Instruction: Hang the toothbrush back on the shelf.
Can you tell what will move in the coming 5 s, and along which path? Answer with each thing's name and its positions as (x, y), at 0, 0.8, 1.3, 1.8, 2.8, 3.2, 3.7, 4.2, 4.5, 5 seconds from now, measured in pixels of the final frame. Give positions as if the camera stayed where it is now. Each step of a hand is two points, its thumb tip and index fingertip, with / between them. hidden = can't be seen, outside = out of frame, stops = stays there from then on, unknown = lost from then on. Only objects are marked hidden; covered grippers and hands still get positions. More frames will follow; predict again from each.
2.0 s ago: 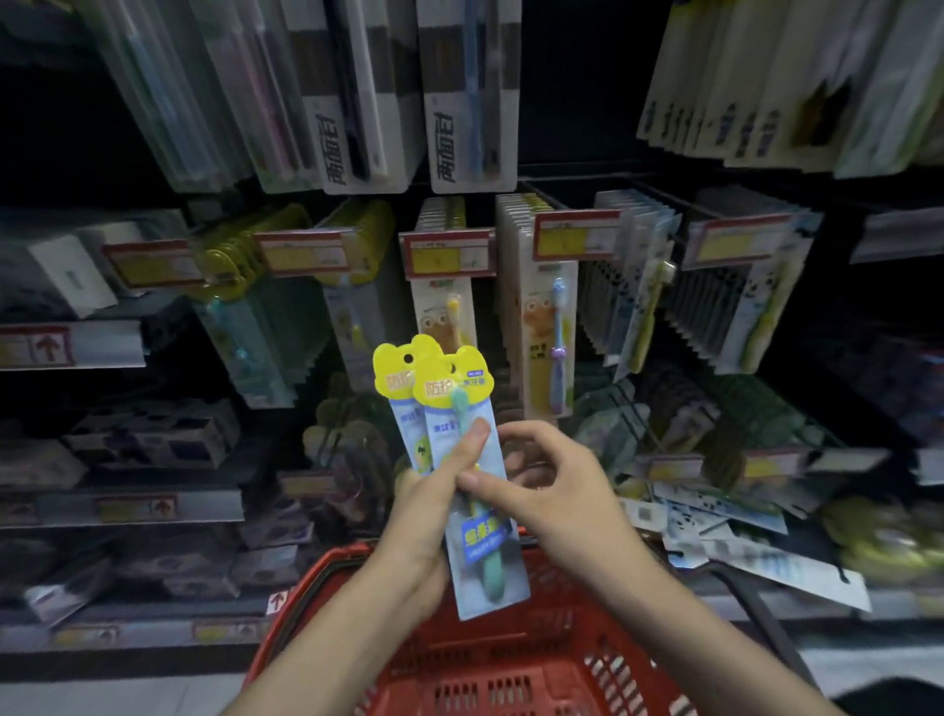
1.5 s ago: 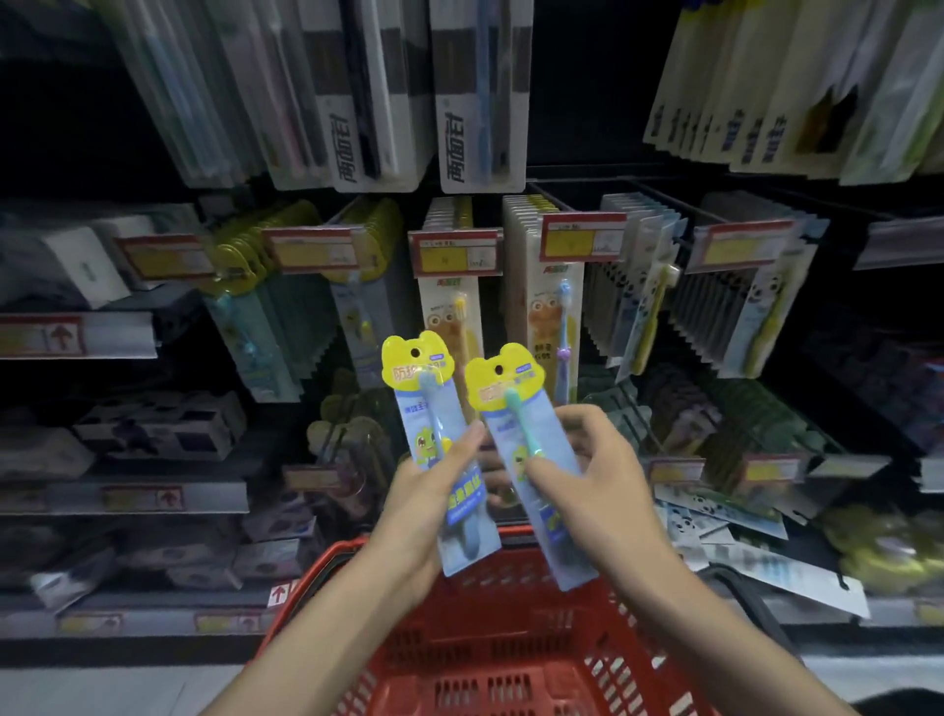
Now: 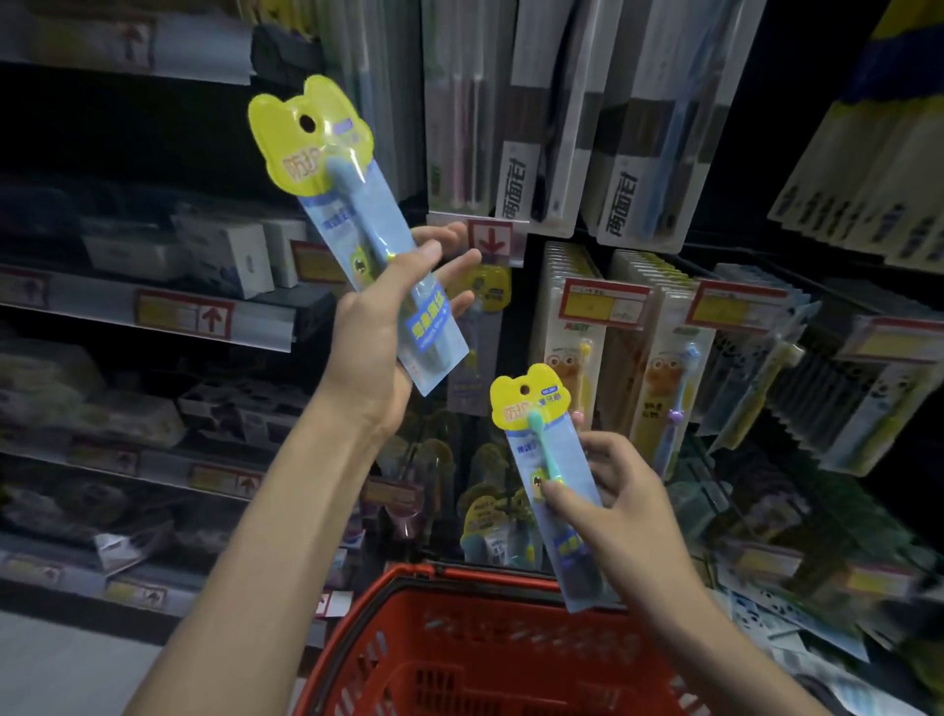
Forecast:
green toothbrush in blue pack with yellow top: (558, 484) (472, 364) (473, 368) (470, 362) (464, 347) stops
blue toothbrush in blue pack with yellow top: (366, 239) (360, 198) (352, 198) (350, 194) (353, 282) (420, 352) (532, 385) (573, 494) (610, 505) (568, 506)
red and yellow price tag holder: (475, 239) (477, 241) (475, 240) (475, 239) (476, 271) stops
left hand: (438, 254)/(448, 250) (423, 218)/(433, 218) (414, 211)/(432, 213) (412, 210)/(431, 211) (418, 305)/(436, 296) (464, 376)/(470, 364) (512, 439)/(508, 407) (442, 357)/(430, 328) (439, 329)/(420, 296) (428, 296)/(424, 257)
right hand: (541, 483)/(559, 451) (463, 362)/(489, 342) (467, 367)/(488, 348) (463, 362)/(480, 356) (524, 438)/(527, 399) (477, 360)/(480, 346) (519, 381)/(518, 373) (558, 482)/(548, 476) (598, 485)/(585, 482) (562, 496)/(560, 488)

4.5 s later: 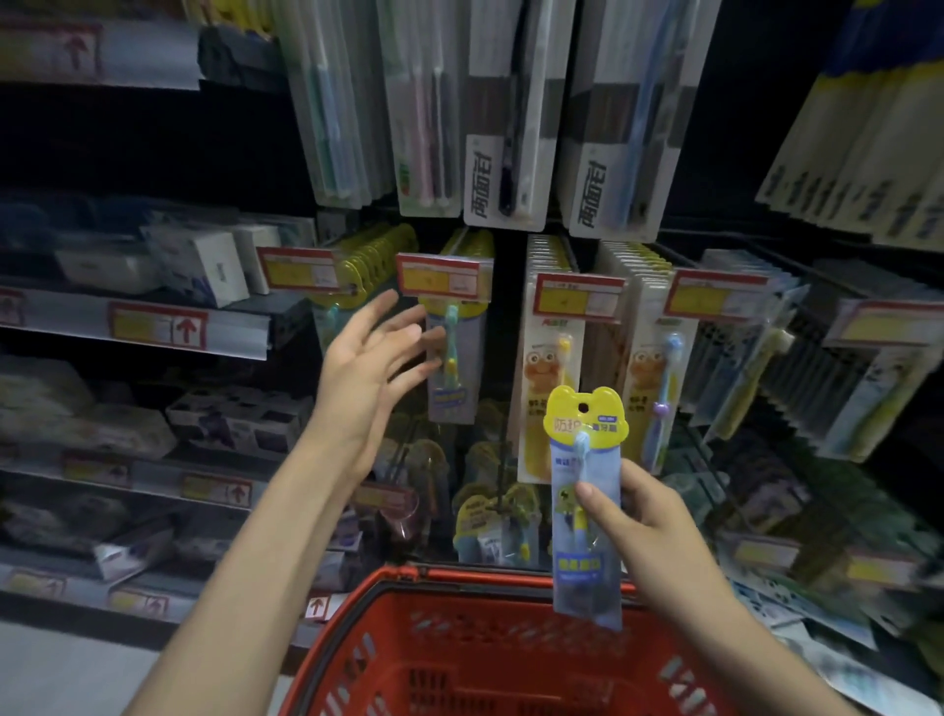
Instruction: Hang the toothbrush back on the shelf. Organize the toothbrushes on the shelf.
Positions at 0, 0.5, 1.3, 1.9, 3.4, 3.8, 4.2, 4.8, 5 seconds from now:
blue toothbrush in blue pack with yellow top: (587, 505) (546, 507) (456, 370) (452, 374) (447, 356) stops
red and yellow price tag holder: (443, 278) (442, 276) (448, 235) (451, 237) (452, 240) (450, 259) (441, 277) stops
left hand: (412, 331)/(394, 298) (395, 298)/(391, 257) (384, 259)/(388, 208) (384, 259)/(391, 211) (382, 265)/(386, 213) (382, 282)/(395, 233) (388, 342)/(398, 302) (397, 516)/(417, 492) (392, 579)/(404, 548)
right hand: (580, 483)/(567, 480) (541, 496)/(539, 488) (458, 345)/(455, 333) (456, 348)/(449, 337) (447, 405)/(467, 380) (480, 443)/(492, 403) (542, 455)/(538, 424) (625, 601)/(630, 543) (638, 638)/(641, 569)

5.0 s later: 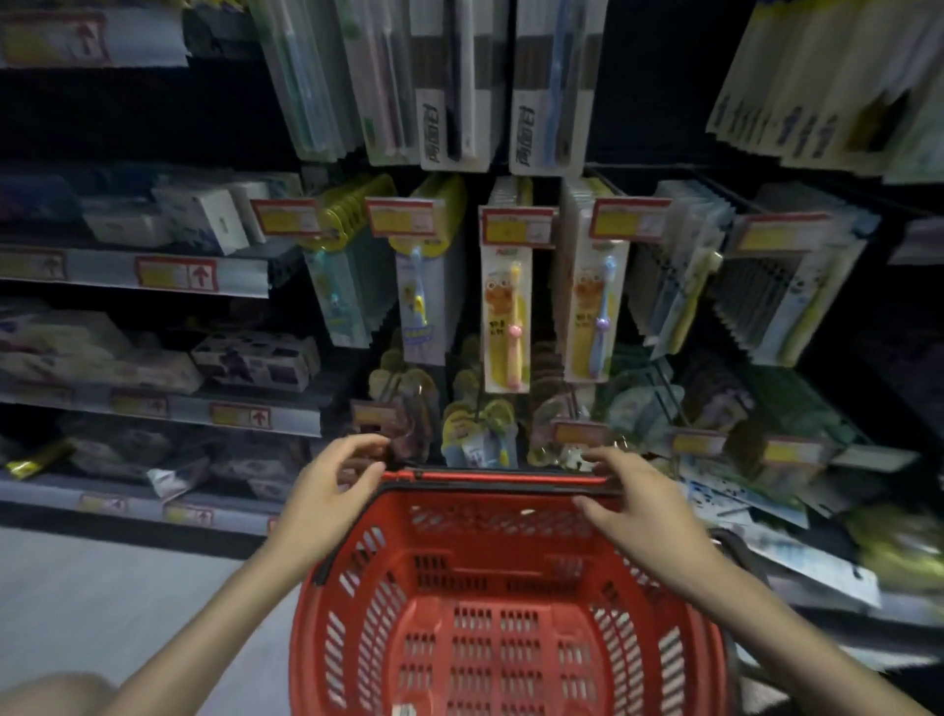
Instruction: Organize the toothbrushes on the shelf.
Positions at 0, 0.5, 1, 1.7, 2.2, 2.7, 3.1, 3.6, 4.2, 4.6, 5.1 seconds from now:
red shopping basket: (504, 613) (504, 616) (551, 606) (577, 601) (577, 601) (577, 601) hidden hidden hidden hidden hidden
left hand: (382, 462)/(390, 439) (376, 623)/(372, 560) (456, 581)/(439, 556) (582, 568)/(569, 526) (707, 421)/(706, 372) (670, 307)/(656, 275) (651, 294)/(654, 279) (670, 287)/(666, 273) (686, 270)/(652, 245) (669, 256)/(663, 240) (663, 235)/(643, 221)
right hand: (571, 495)/(579, 449) (669, 680)/(659, 630) (747, 695)/(728, 651) (738, 603)/(722, 556) (703, 383)/(703, 373) (689, 276)/(704, 259) (681, 265)/(684, 264) (686, 265)/(688, 264) (699, 259)/(698, 258) (681, 261)/(681, 244) (678, 258)/(689, 240)

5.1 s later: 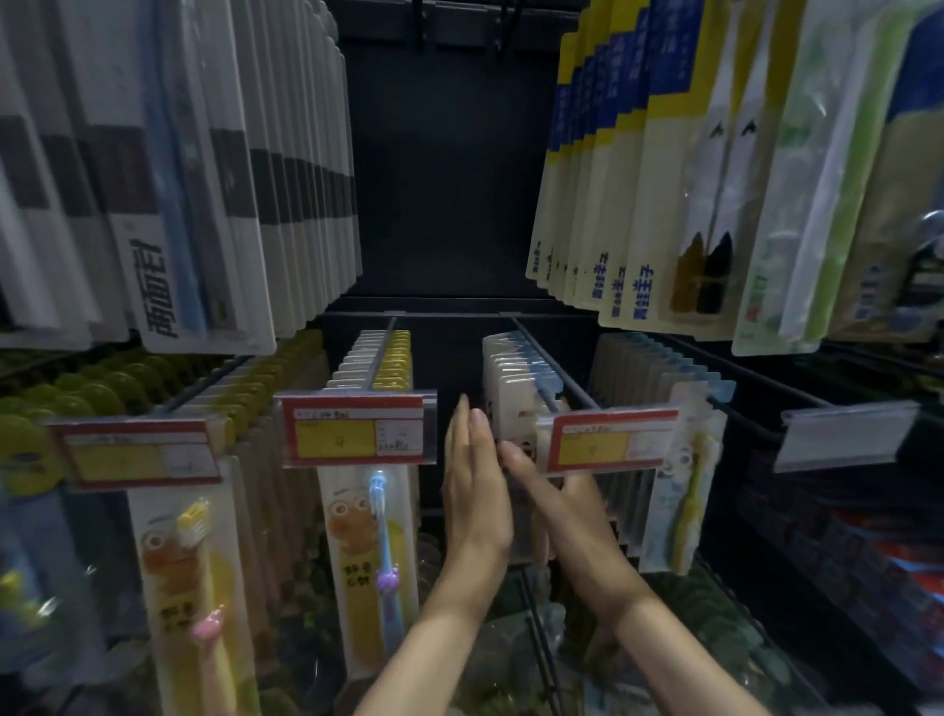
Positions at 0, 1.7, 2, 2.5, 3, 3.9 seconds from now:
left hand: (478, 413)/(463, 385) (501, 353)/(503, 365) (516, 350)/(498, 361) (486, 353)/(482, 344) (490, 347)/(481, 343) (467, 363)/(468, 351)
right hand: (502, 447)/(523, 410) (556, 365)/(544, 348) (541, 361)/(550, 350) (548, 351)/(551, 346) (535, 358)/(538, 350) (549, 365)/(548, 355)

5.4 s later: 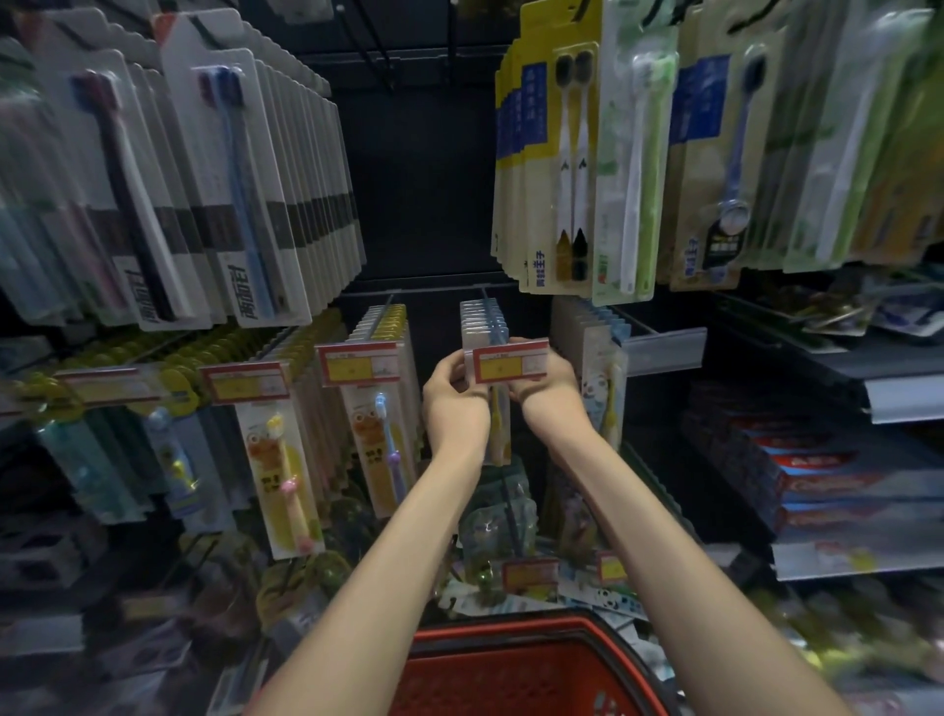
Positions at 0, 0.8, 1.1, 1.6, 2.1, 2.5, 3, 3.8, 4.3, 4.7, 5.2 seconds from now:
blue toothbrush in orange frog pack: (381, 438) (381, 438) (381, 438) (370, 441) (367, 444) (366, 445) (373, 529) (395, 542) (358, 496) (375, 441) (362, 445)
left hand: (476, 376)/(471, 349) (458, 467)/(468, 444) (360, 470)/(361, 445) (365, 450)/(341, 410) (355, 447)/(356, 430) (353, 445)/(356, 429) (344, 473)/(355, 466) (372, 527)/(374, 531) (328, 448)/(335, 450) (334, 434)/(340, 425) (342, 430)/(342, 413)
right hand: (514, 391)/(511, 367) (501, 450)/(494, 426) (436, 447)/(443, 429) (388, 420)/(398, 387) (390, 428)/(387, 401) (392, 435)/(385, 405) (408, 463)/(404, 439) (422, 542)/(414, 521) (371, 497)/(373, 480) (388, 437)/(371, 416) (375, 429)/(367, 413)

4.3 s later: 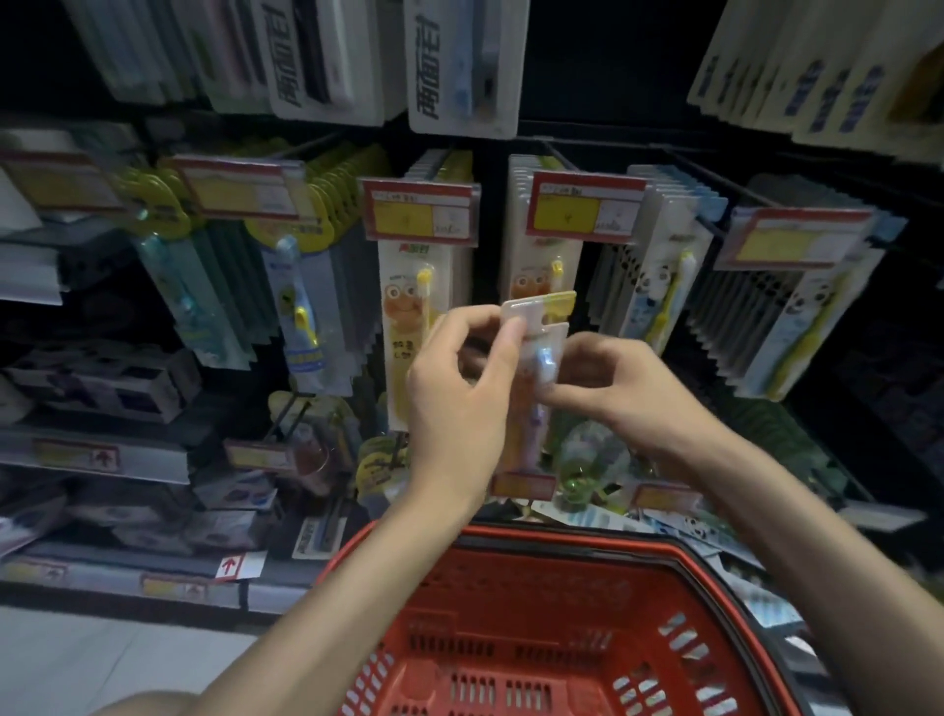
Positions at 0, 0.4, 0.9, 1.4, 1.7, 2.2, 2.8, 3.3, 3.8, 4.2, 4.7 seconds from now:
blue toothbrush in orange frog pack: (531, 387) (556, 324) (540, 326) (548, 320) (546, 317) (538, 315) stops
left hand: (507, 321)/(515, 325) (507, 305)/(515, 294) (511, 303)/(512, 280) (526, 311)/(516, 283) (530, 326)/(514, 295) (507, 350)/(511, 325) (516, 366)/(499, 322) (516, 375)/(505, 329) (477, 387)/(473, 359) (396, 373)/(378, 348) (399, 357)/(388, 328)
right hand: (533, 390)/(532, 370) (566, 321)/(554, 289) (549, 308)/(546, 285) (558, 317)/(556, 322) (551, 333)/(558, 336) (532, 347)/(542, 347) (541, 367)/(549, 359) (555, 384)/(560, 370) (547, 403)/(557, 368) (436, 407)/(461, 354) (425, 374)/(451, 337)

